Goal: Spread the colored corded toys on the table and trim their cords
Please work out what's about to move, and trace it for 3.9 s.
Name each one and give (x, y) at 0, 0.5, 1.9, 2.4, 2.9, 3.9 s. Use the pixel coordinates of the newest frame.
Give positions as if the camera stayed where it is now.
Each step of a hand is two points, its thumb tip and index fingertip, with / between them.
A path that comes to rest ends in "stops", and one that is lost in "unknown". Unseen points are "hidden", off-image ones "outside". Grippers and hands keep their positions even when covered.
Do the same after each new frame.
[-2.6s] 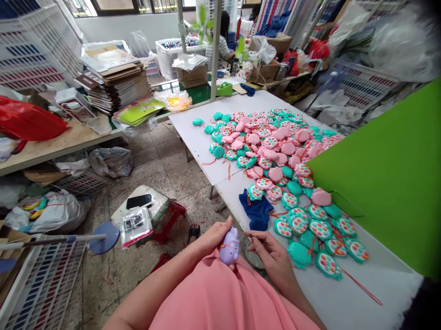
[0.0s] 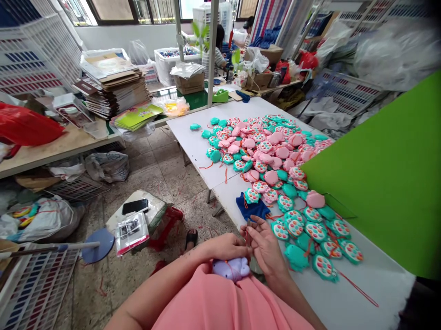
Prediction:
purple bunny toy: (231, 269) (227, 268) (219, 231) hidden hidden hidden
red cord cutter: (247, 235) (244, 237) (262, 254) (265, 244) (269, 224) hidden
left hand: (251, 253)/(242, 262) (246, 254)/(232, 257) (224, 214)/(226, 225) (233, 234)/(232, 228) (223, 222)/(221, 233) (184, 247)/(185, 239)
right hand: (249, 226)/(253, 218) (246, 221)/(249, 214) (259, 239)/(259, 240) (259, 236)/(256, 231) (264, 221)/(262, 219) unknown

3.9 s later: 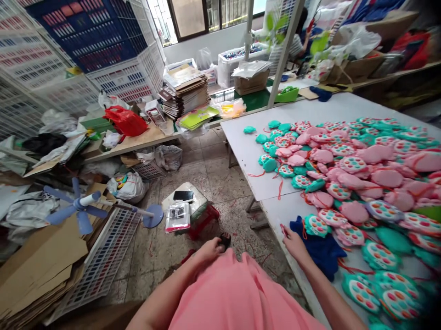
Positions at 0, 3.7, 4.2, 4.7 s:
left hand: (222, 250)/(223, 242) (214, 194)/(215, 191) (294, 226)/(296, 216) (294, 227)/(291, 215)

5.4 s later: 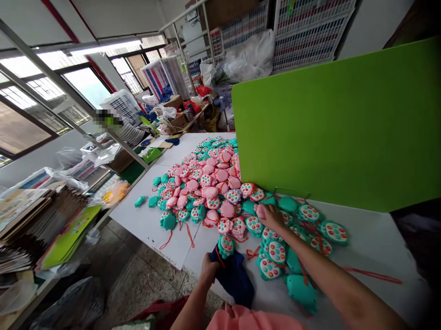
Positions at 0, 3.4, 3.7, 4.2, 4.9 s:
bunch of teal paw toys: (272, 257) (290, 274) (241, 232) (178, 171) hidden
right hand: (261, 217)/(259, 205) (294, 268)/(285, 261) (240, 227)/(243, 224) (203, 190)/(204, 186) (250, 231)/(252, 219)

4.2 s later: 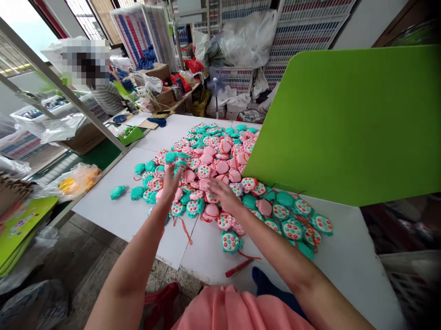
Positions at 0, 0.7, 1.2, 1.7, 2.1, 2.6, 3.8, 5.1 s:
teal paw toy: (231, 242) (229, 234) (254, 243) (249, 250) (250, 256) (252, 264) (240, 258) hidden
teal paw toy: (272, 228) (272, 228) (272, 228) (272, 228) (272, 228) (272, 228) (272, 228) (267, 248)
left hand: (182, 172)/(178, 168) (232, 232)/(221, 226) (245, 227)/(243, 225) (257, 266)/(241, 233) (255, 262)/(244, 239) (253, 259)/(248, 245) (244, 252)/(237, 241) (257, 246)/(255, 240)
right hand: (212, 186)/(210, 180) (250, 225)/(252, 213) (256, 251)/(252, 231) (260, 248)/(254, 250) (259, 250)/(253, 251) (254, 252)/(251, 251) (267, 251)/(259, 245) (270, 246)/(269, 237)

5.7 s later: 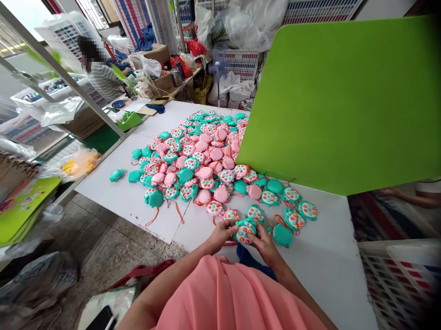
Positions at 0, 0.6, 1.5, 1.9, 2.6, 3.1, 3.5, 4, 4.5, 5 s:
red cord cutter: (229, 244) hidden hidden hidden (230, 229) (233, 252) (205, 290) outside outside outside
teal paw toy: (245, 232) (246, 237) (243, 234) (235, 244) (206, 273) (200, 286) (183, 329) outside outside outside
left hand: (239, 226)/(240, 222) (239, 227)/(243, 228) (243, 239)/(241, 226) (234, 245)/(229, 233) (207, 274)/(203, 260) (202, 293)/(200, 268) (173, 292)/(188, 297) (174, 309)/(181, 328) (173, 321)/outside (181, 326)/outside
right hand: (248, 231)/(247, 222) (250, 236)/(247, 229) (257, 218)/(249, 223) (251, 228)/(245, 230) (231, 236)/(229, 235) (236, 243)/(234, 236) (206, 292)/(202, 288) outside outside outside

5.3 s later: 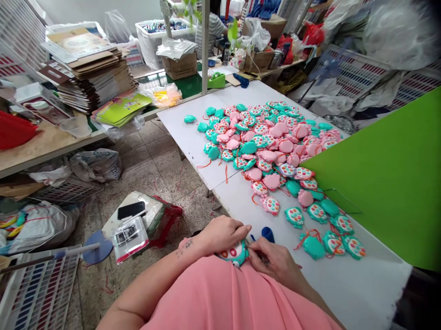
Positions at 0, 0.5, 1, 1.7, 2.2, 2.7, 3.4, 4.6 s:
red cord cutter: (253, 240) (252, 239) (251, 239) (252, 241) (253, 244) (256, 251) (255, 258) (251, 243)
teal paw toy: (233, 252) (232, 251) (231, 252) (233, 253) (234, 255) (237, 258) (238, 263) (233, 250)
left hand: (250, 226)/(241, 241) (251, 227)/(238, 241) (252, 230)/(240, 243) (252, 230)/(240, 243) (256, 236)/(240, 245) (261, 241)/(245, 250) (261, 245)/(250, 252) (248, 222)/(246, 240)
right hand: (252, 250)/(251, 255) (250, 249)/(250, 256) (250, 250)/(249, 256) (251, 251)/(251, 256) (253, 254)/(252, 262) (257, 258)/(258, 267) (258, 263)/(257, 269) (260, 248)/(252, 245)

